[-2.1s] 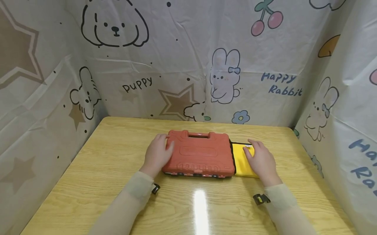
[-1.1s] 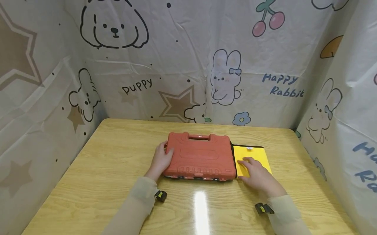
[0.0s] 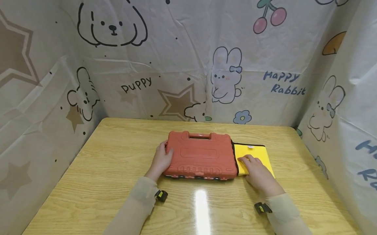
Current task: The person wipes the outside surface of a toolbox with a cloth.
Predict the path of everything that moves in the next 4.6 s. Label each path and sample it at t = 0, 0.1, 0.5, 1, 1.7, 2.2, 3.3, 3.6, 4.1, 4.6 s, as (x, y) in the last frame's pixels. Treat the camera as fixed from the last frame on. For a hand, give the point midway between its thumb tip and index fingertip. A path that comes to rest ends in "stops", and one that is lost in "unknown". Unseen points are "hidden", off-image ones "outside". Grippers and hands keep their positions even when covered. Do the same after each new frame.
yellow cloth with black trim: (252, 160) (252, 159) (253, 159) (253, 159) (253, 159) (253, 155) (225, 130) (211, 133) (197, 138) (191, 136)
right hand: (236, 164) (236, 163) (234, 161) (232, 161) (232, 160) (238, 154) (213, 133) (195, 134) (180, 139) (173, 138)

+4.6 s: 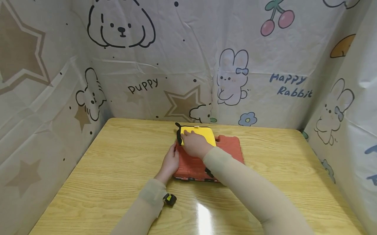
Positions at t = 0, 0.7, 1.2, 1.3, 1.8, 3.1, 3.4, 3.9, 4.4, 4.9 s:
yellow cloth with black trim: (197, 137) (197, 141) (198, 148) (198, 149) (200, 157) (203, 155) (203, 147) (204, 141) (206, 137) (206, 138)
right hand: (178, 139) (179, 144) (180, 154) (179, 155) (181, 164) (186, 163) (186, 155) (187, 146) (189, 139) (189, 141)

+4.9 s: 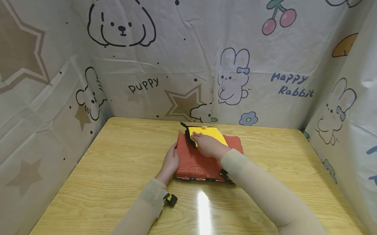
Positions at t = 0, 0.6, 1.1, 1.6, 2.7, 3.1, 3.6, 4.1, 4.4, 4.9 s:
yellow cloth with black trim: (207, 138) (208, 145) (210, 154) (213, 163) (214, 162) (216, 154) (219, 144) (220, 140) (220, 141) (222, 148)
right hand: (190, 140) (191, 151) (194, 163) (197, 173) (200, 169) (200, 162) (203, 149) (204, 143) (204, 145) (205, 155)

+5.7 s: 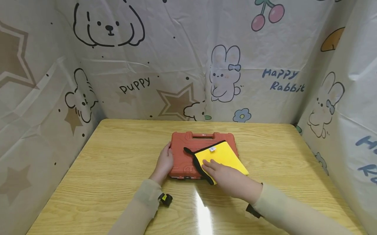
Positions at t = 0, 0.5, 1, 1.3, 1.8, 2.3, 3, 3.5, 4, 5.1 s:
yellow cloth with black trim: (220, 162) (221, 165) (223, 157) (224, 151) (226, 140) (227, 134) (230, 140) (230, 149) (231, 160) (238, 168)
right hand: (206, 172) (208, 174) (208, 164) (209, 157) (211, 144) (212, 136) (215, 142) (216, 155) (217, 168) (225, 175)

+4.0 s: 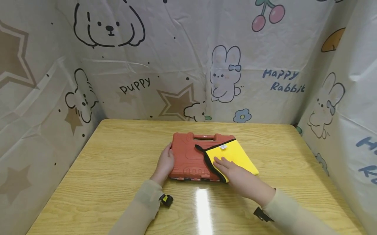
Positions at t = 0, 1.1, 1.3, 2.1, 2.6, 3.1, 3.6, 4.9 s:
yellow cloth with black trim: (231, 161) (238, 169) (238, 166) (236, 147) (234, 137) (234, 136) (231, 134) (190, 129)
right hand: (217, 168) (225, 176) (226, 173) (225, 151) (224, 142) (224, 141) (223, 137) (184, 128)

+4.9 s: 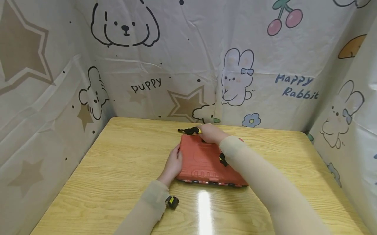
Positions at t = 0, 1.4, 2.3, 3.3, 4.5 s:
yellow cloth with black trim: (199, 131) (206, 132) (226, 133) (242, 135) (254, 153)
right hand: (192, 129) (203, 135) (221, 136) (236, 137) (242, 143)

